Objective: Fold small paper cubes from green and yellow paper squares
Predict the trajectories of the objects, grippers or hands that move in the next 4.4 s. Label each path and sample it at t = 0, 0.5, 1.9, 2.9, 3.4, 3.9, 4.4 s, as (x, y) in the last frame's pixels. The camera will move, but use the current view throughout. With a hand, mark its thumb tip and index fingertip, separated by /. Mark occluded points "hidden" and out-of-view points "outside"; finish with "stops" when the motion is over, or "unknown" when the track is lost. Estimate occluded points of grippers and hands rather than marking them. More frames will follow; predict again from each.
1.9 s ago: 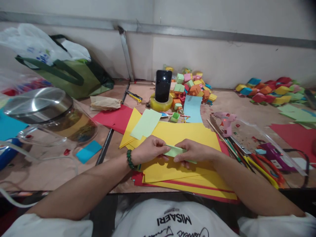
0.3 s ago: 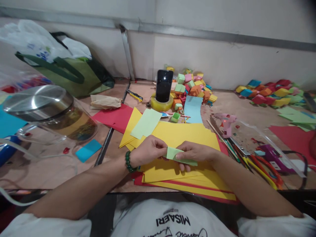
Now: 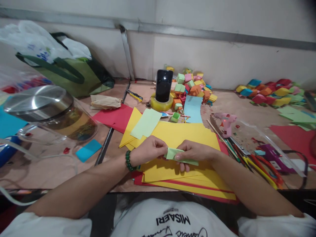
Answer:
light green origami paper: (179, 156) (178, 155) (176, 152) (175, 148) (173, 142) (173, 145) (171, 146)
left hand: (167, 152)/(168, 157) (167, 148)/(166, 156) (175, 151)/(165, 150) (177, 155)/(167, 158) (177, 150)/(167, 151) (178, 153)/(168, 157) (168, 151)/(166, 142)
right hand: (175, 158)/(179, 164) (173, 158)/(179, 164) (173, 156)/(177, 160) (178, 152)/(181, 150) (180, 147)/(179, 138) (180, 148)/(180, 139) (179, 147)/(177, 138)

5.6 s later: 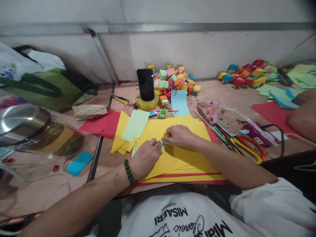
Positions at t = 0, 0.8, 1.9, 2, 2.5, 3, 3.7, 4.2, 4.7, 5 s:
light green origami paper: (163, 145) (163, 145) (160, 147) (161, 147) (157, 147) (161, 145) (160, 146) (162, 144) (160, 144) (163, 144)
left hand: (161, 152)/(159, 151) (155, 163)/(158, 154) (153, 164)/(155, 158) (152, 164)/(155, 157) (152, 164)/(154, 158) (150, 164)/(155, 156) (150, 163)/(156, 154) (151, 163)/(156, 156) (151, 164)/(155, 157) (151, 164)/(154, 158)
right hand: (164, 137)/(170, 139) (163, 138)/(167, 139) (158, 145)/(169, 139) (164, 142)/(172, 138) (152, 143)/(156, 141) (157, 140)/(159, 139) (161, 142)/(164, 139) (170, 141)/(174, 139) (162, 136)/(166, 136) (161, 140)/(164, 136)

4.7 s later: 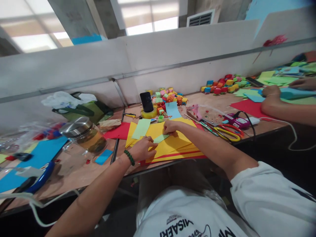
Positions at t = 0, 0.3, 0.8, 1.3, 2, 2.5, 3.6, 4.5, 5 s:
light green origami paper: (160, 138) (163, 137) (162, 137) (160, 139) (163, 137) (164, 136) (161, 132) (154, 133) (155, 134)
left hand: (154, 150)/(157, 147) (154, 150)/(157, 148) (154, 151)/(157, 148) (155, 146)/(155, 149) (159, 142)/(160, 142) (161, 142)/(164, 143) (158, 136)/(155, 125) (152, 128)/(155, 132) (155, 130)/(156, 132)
right hand: (162, 134)/(166, 134) (160, 135)/(163, 133) (167, 131)/(171, 131) (168, 140)/(169, 136) (166, 136)/(167, 130) (171, 138)/(168, 132) (160, 126)/(166, 127) (155, 128)/(160, 131) (155, 129)/(157, 124)

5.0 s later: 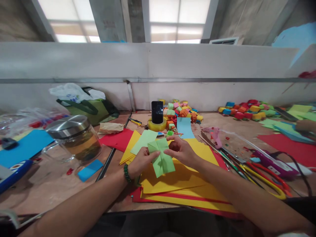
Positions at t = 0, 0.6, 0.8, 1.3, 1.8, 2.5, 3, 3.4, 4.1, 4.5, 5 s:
light green origami paper: (161, 157) (162, 155) (165, 153) (166, 158) (165, 161) (168, 157) (164, 144) (160, 138) (163, 135) (163, 138) (161, 137)
left hand: (164, 152)/(163, 154) (164, 152)/(160, 159) (162, 150)/(161, 156) (158, 154)/(161, 149) (163, 152)/(158, 162) (158, 145)/(158, 137) (161, 149)/(159, 141) (158, 147)/(155, 141) (159, 149)/(155, 133) (161, 150)/(161, 142) (160, 145)/(152, 135)
right hand: (164, 150)/(167, 144) (167, 152)/(166, 144) (170, 148)/(166, 146) (172, 148)/(167, 146) (173, 146)/(165, 149) (171, 144)/(170, 145) (170, 145)/(169, 132) (174, 144)/(171, 134) (171, 144)/(170, 140) (169, 148)/(169, 145) (168, 142)/(171, 131)

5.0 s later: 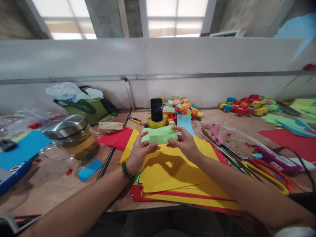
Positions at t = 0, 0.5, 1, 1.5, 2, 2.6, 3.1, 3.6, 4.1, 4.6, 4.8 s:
light green origami paper: (160, 135) (161, 136) (160, 136) (162, 139) (163, 139) (161, 142) (159, 141) (160, 142) (159, 141) (171, 163) (168, 156)
left hand: (160, 143)/(151, 133) (163, 145)/(157, 140) (160, 145)/(155, 141) (162, 147)/(157, 143) (151, 135)/(156, 140) (150, 145)/(159, 142) (156, 143)/(159, 141) (159, 143)/(158, 147) (154, 140)/(155, 143) (166, 152)/(159, 151) (162, 153)/(158, 149)
right hand: (167, 140)/(171, 129) (165, 144)/(169, 127) (170, 140)/(168, 131) (168, 143)/(167, 134) (169, 143)/(169, 134) (169, 142)/(164, 137) (169, 138)/(165, 138) (170, 141)/(173, 138) (179, 141)/(182, 140) (170, 155)/(164, 148) (169, 151)/(162, 143)

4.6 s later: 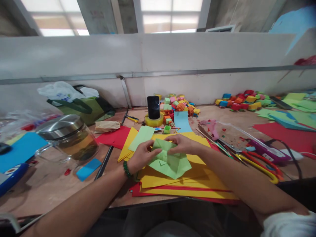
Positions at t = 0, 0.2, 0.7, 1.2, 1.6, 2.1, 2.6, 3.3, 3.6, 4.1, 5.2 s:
light green origami paper: (168, 159) (166, 153) (161, 150) (158, 147) (157, 159) (160, 164) (159, 164) (159, 163) (158, 167) (157, 166) (163, 168)
left hand: (163, 149)/(156, 148) (159, 149)/(155, 146) (143, 132)/(142, 132) (157, 145)/(156, 147) (156, 156)/(156, 152) (159, 155)/(155, 158) (157, 154)/(153, 158) (155, 153)/(163, 145) (155, 155)/(164, 149) (154, 152)/(161, 148) (158, 156)/(157, 161)
right hand: (167, 152)/(161, 145) (166, 147)/(159, 140) (165, 149)/(161, 140) (162, 142)/(163, 133) (170, 148)/(168, 142) (167, 151)/(166, 148) (167, 149)/(165, 147) (171, 149)/(157, 143) (168, 150)/(156, 139) (163, 153)/(161, 131) (162, 151)/(156, 136)

